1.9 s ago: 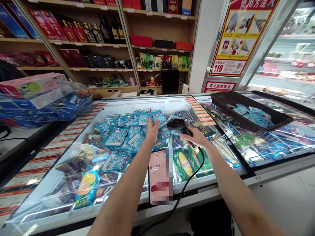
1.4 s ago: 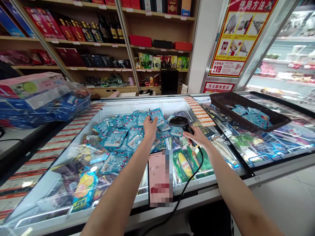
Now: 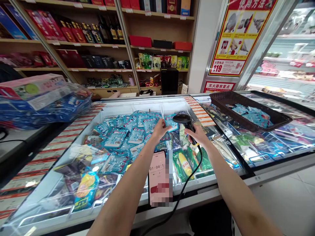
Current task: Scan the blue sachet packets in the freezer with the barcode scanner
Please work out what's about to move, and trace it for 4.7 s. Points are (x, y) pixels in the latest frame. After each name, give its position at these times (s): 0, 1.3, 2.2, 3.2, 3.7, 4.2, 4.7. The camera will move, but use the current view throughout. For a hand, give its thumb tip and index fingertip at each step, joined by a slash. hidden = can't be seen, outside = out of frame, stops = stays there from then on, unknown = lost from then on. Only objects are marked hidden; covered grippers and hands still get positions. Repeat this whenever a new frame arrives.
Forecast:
black barcode scanner: (183, 119) (179, 123) (181, 122) (193, 115) (191, 114) (177, 122) (174, 125)
blue sachet packet: (171, 123) (162, 119) (164, 120) (176, 118) (177, 115) (167, 117) (155, 120)
left hand: (172, 126)/(165, 125) (164, 122)/(158, 123) (165, 122)/(160, 118) (176, 118)/(175, 113) (177, 114)/(175, 112) unknown
right hand: (185, 130)/(187, 133) (183, 135)/(185, 136) (184, 133)/(186, 135) (192, 121)/(192, 123) (191, 120)/(190, 123) (180, 133)/(182, 134) (178, 137)/(181, 138)

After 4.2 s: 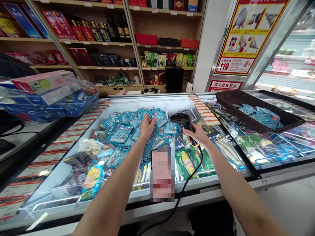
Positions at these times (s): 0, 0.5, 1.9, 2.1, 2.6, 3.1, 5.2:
black barcode scanner: (181, 119) (178, 123) (176, 124) (178, 122) (182, 122) (182, 122) (177, 120)
blue sachet packet: (175, 112) (158, 118) (151, 119) (152, 118) (143, 117) (130, 129) (130, 129)
right hand: (184, 130)/(186, 132) (182, 134)/(185, 136) (180, 135)/(182, 137) (181, 132)/(182, 134) (182, 126)/(183, 130) (180, 126)/(185, 134) (168, 143)/(171, 137)

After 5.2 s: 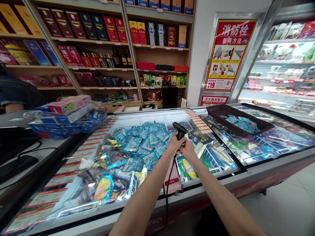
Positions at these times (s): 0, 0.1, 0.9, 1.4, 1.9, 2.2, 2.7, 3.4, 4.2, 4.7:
black barcode scanner: (180, 129) (172, 128) (149, 138) (146, 135) (152, 131) (159, 130) (162, 132) (163, 134) stops
blue sachet packet: hidden hidden hidden hidden (167, 131) (173, 128) (176, 126) (176, 127) stops
left hand: (183, 137)/(180, 137) (178, 138)/(174, 136) (151, 146)/(152, 144) (147, 144)/(148, 142) (154, 140)/(153, 138) (161, 138)/(159, 136) (163, 140)/(160, 141) stops
right hand: (175, 146)/(176, 142) (173, 148)/(173, 142) (160, 141)/(167, 132) (160, 136)/(163, 131) (167, 134)/(170, 134) (175, 129)/(178, 131) (178, 129)/(182, 130) stops

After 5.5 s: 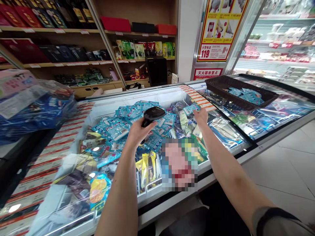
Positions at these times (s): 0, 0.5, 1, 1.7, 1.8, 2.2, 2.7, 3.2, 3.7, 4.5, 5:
black barcode scanner: (153, 115) (149, 113) (149, 114) (153, 120) (154, 120) (155, 120) (156, 121) (155, 120) (144, 115) (141, 116) (138, 116)
blue sachet packet: (169, 119) (169, 119) (174, 116) (173, 113) (173, 113) (172, 113) (173, 114) (173, 113) (185, 112) (190, 113) (190, 113)
left hand: (158, 123)/(153, 122) (153, 122)/(148, 123) (151, 125)/(147, 126) (155, 130)/(150, 131) (155, 130)/(150, 131) (157, 130)/(151, 131) (157, 130)/(152, 131) (156, 129)/(151, 130) (147, 126)/(142, 128) (143, 126)/(139, 128) (140, 126)/(137, 128)
right hand: (196, 110)/(199, 110) (170, 118)/(171, 112) (176, 114)/(179, 111) (179, 111)/(179, 110) (178, 111)/(179, 110) (177, 112)/(178, 110) (177, 111)/(178, 110) (178, 111)/(179, 109) (191, 110)/(193, 107) (161, 123)/(161, 116) (154, 123)/(161, 117)

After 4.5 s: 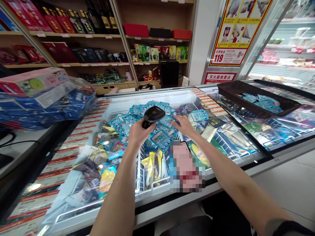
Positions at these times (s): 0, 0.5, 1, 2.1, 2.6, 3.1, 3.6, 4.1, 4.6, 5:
black barcode scanner: (154, 115) (151, 114) (151, 115) (157, 117) (161, 119) (161, 120) (160, 118) stops
blue sachet packet: (170, 123) (169, 120) (180, 116) (181, 113) (181, 113) (181, 113) (189, 111) (197, 112) (201, 114) (201, 114)
left hand: (155, 124)/(151, 125) (153, 123)/(149, 126) (153, 123)/(149, 126) (159, 127)/(154, 127) (161, 129)/(157, 130) (161, 130)/(156, 130) (161, 128)/(155, 128) (159, 126)/(154, 125) stops
right hand: (172, 123)/(172, 117) (165, 122)/(171, 117) (182, 115)/(185, 112) (183, 115)/(185, 113) (183, 115)/(185, 112) (184, 115)/(185, 112) (190, 113)/(191, 111) (199, 113)/(204, 110) (174, 128)/(180, 125) (177, 124)/(182, 122)

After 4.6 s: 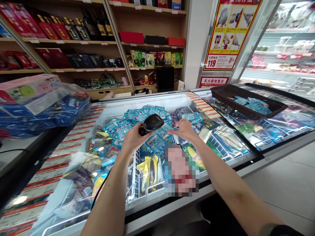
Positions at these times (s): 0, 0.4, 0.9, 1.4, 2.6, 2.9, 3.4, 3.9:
blue sachet packet: (168, 126) (169, 125) (173, 118) (173, 118) (174, 117) (175, 117) (176, 116) (188, 117)
right hand: (168, 132)/(175, 129) (171, 128)/(176, 126) (175, 121)/(179, 118) (174, 122)/(177, 120) (175, 122)/(179, 121) (175, 122)/(179, 121) (178, 120)/(179, 119) (192, 119)/(197, 114)

